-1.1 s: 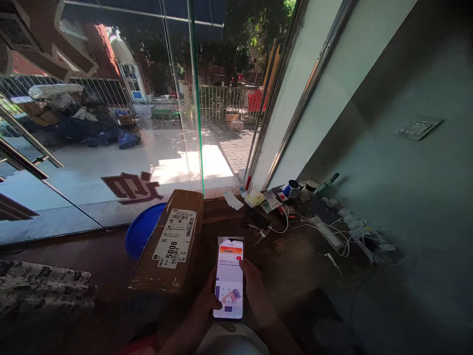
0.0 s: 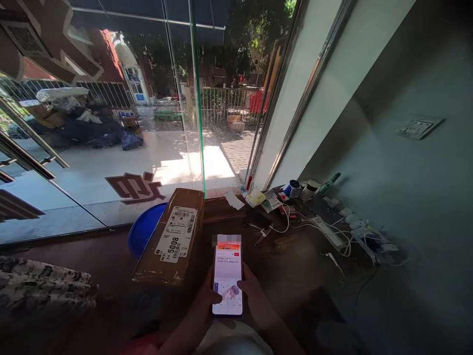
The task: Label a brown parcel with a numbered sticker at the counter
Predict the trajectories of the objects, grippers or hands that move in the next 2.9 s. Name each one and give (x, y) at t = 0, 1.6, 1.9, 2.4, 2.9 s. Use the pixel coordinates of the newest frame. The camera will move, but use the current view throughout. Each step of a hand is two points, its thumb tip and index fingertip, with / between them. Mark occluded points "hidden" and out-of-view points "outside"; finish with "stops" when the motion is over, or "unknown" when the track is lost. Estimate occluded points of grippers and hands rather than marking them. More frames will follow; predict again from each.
left hand: (222, 299)/(219, 260) (216, 307)/(221, 259) stops

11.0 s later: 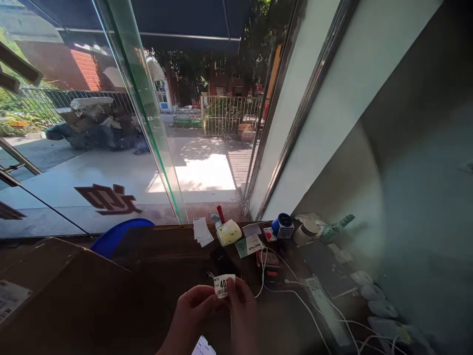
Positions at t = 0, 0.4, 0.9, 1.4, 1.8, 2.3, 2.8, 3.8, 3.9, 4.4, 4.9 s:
white sticker numbered 4018: (224, 285) (151, 327) outside hidden hidden hidden hidden hidden hidden hidden hidden
left hand: (219, 295)/(217, 295) (135, 348)/(147, 347) outside unknown
right hand: (230, 278)/(226, 280) (153, 343)/(156, 323) outside outside unknown

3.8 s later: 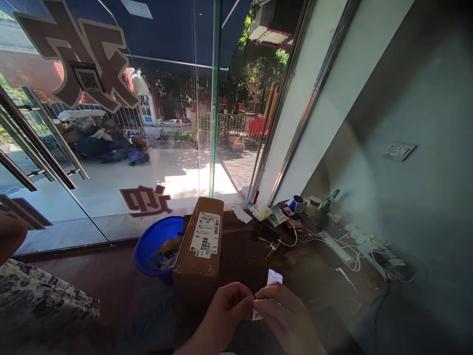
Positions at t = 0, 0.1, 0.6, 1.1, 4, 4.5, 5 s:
white sticker numbered 4018: (257, 313) (257, 314) (262, 317) (262, 322) (247, 269) (226, 266) (204, 263)
left hand: (261, 294)/(253, 308) (260, 295)/(253, 308) (258, 298)/(252, 309) (257, 298)/(254, 310) (156, 220)/(156, 225) unknown
right hand: (258, 304)/(253, 309) (257, 303)/(253, 309) (256, 303)/(256, 303) (257, 308)/(256, 311) (241, 249)/(246, 255) (201, 284)/(197, 282) (211, 257)/(218, 264)

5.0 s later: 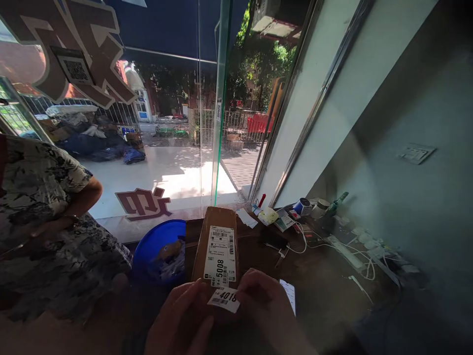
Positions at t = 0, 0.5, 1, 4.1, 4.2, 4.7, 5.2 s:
white sticker numbered 4018: (225, 300) (218, 269) (218, 271) hidden hidden hidden hidden
left hand: (201, 311)/(196, 282) (208, 294)/(215, 279) (215, 292)/(215, 284) unknown
right hand: (233, 292)/(240, 297) (219, 261)/(226, 263) (224, 270)/(223, 242) unknown

